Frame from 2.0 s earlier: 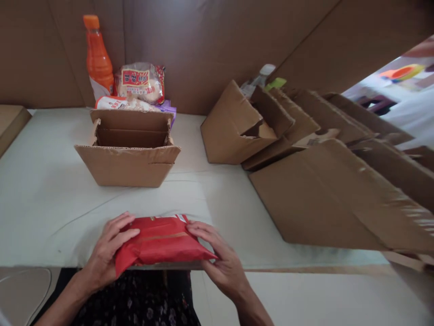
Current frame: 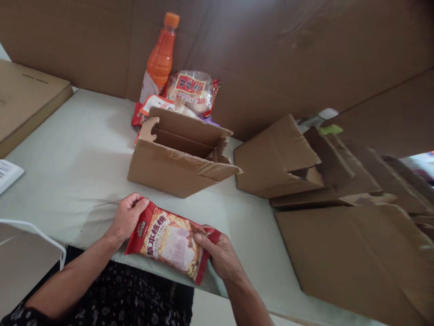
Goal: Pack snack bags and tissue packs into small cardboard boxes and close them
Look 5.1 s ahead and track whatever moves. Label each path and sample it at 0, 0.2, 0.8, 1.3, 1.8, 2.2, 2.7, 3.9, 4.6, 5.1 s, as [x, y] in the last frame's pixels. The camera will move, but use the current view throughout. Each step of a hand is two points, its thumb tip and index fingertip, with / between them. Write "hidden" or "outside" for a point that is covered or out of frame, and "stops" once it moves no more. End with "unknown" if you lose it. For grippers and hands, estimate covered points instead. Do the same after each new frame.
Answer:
red walnut snack bag: [171, 241] [171, 243] hidden [189, 124] [215, 111] [209, 117] [191, 135] [235, 142] [235, 142] hidden
small cardboard box: [180, 160] [180, 160] [180, 160] [184, 166] [184, 165] [182, 168] [184, 170] [180, 164] [181, 170] [177, 174]
left hand: [150, 200]/[143, 208] [151, 202]/[145, 210] [158, 162]/[166, 151] [150, 155]/[150, 155] [149, 157]/[154, 159] [153, 163]/[155, 165] [143, 154]/[143, 155] [149, 154]/[139, 141] [148, 161]/[142, 135] [150, 165]/[155, 157]
right hand: [197, 234]/[193, 233] [200, 237]/[195, 217] [364, 152]/[393, 139] [202, 147]/[208, 147] [219, 136]/[212, 137] [213, 140]/[202, 141] [204, 148]/[195, 152] [211, 180]/[214, 167] [220, 168]/[246, 135] [217, 177]/[215, 160]

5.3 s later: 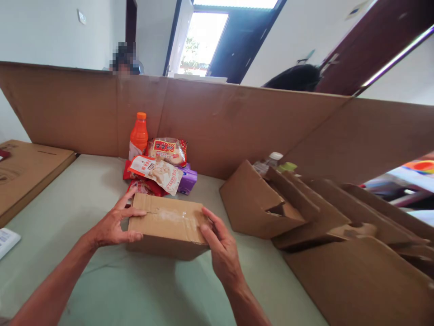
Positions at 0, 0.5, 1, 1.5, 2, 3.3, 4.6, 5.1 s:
small cardboard box: [170, 226] [118, 226] [38, 159] [48, 150] [48, 141] stops
small cardboard box: [258, 203] [258, 203] [258, 203] [258, 203] [258, 203] [194, 255] [150, 229] [155, 230]
white and orange snack pouch: [157, 173] [157, 173] [157, 173] [157, 173] [157, 173] [157, 173] [157, 173] [208, 222]
left hand: [141, 233]/[146, 214] [93, 258]/[96, 226] [27, 167]/[17, 158] [45, 149]/[33, 145] [110, 193]/[105, 183] [146, 258]/[143, 227] [110, 244]/[105, 224] unknown
right hand: [201, 222]/[201, 208] [146, 208]/[145, 211] [63, 143]/[68, 142] [91, 192]/[88, 189] [137, 216]/[132, 210] [234, 278]/[218, 255] [211, 174]/[205, 178] [191, 223]/[184, 209]

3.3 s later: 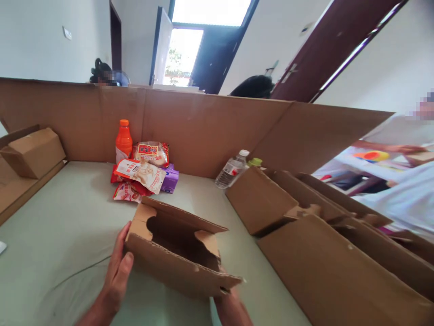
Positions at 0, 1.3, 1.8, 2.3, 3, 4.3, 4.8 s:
small cardboard box: [176, 249] [133, 227] stops
white and orange snack pouch: [141, 174] [141, 174] [191, 218] [238, 274] outside outside [168, 267]
left hand: [127, 251]/[127, 226] [96, 244]/[92, 226] unknown
right hand: [209, 265]/[198, 247] [185, 174]/[182, 178] [175, 221]/[168, 209] [243, 279]/[230, 280] outside/[260, 323] unknown

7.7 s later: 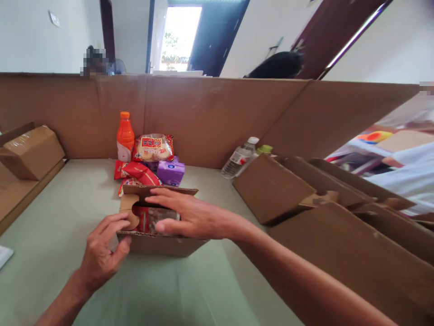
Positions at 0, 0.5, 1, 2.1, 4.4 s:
small cardboard box: [161, 226] [159, 222] [155, 221] [49, 213] [14, 181]
small cardboard box: [273, 188] [273, 188] [273, 188] hidden [191, 259]
left hand: [125, 233]/[131, 226] [124, 219]/[122, 198] [128, 220]/[134, 213] [28, 248]/[21, 228] [122, 271]/[127, 236]
right hand: [156, 229]/[147, 198] [180, 214]/[176, 189] [182, 233]/[172, 213] [78, 192]/[76, 185] [224, 308]/[209, 322]

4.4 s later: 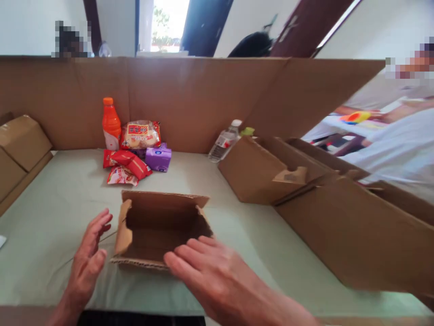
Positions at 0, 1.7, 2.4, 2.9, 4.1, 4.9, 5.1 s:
small cardboard box: [163, 231] [142, 236] [142, 236] [142, 236] [136, 227] [146, 219] [149, 221]
clear and red rice cracker bag: [141, 134] [149, 110] [128, 183] [231, 104] [134, 231] [146, 214] [146, 214]
right hand: [188, 267]/[175, 279] [162, 110]/[171, 111] [150, 191]/[139, 70] [208, 166]/[210, 173] [162, 232]/[157, 243] [183, 222]/[177, 197] [175, 222]/[170, 189]

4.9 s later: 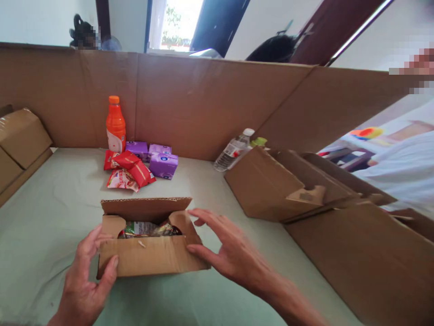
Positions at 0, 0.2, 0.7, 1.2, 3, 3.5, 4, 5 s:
small cardboard box: [151, 241] [154, 244] [149, 244] [57, 244] [42, 150] stops
small cardboard box: [271, 186] [271, 186] [271, 186] [271, 186] [269, 184] [146, 237] [136, 229] [124, 233]
left hand: [110, 254]/[100, 226] [109, 252]/[100, 224] [121, 264]/[125, 232] [52, 277]/[43, 249] [118, 242]/[119, 224] [118, 275]/[96, 212] [105, 254]/[92, 201] [104, 261]/[97, 207]
right hand: [190, 241]/[184, 211] [181, 242]/[177, 203] [185, 265]/[178, 228] [108, 219]/[101, 201] [264, 168]/[268, 176] [186, 261]/[174, 272] [225, 207]/[205, 212] unknown

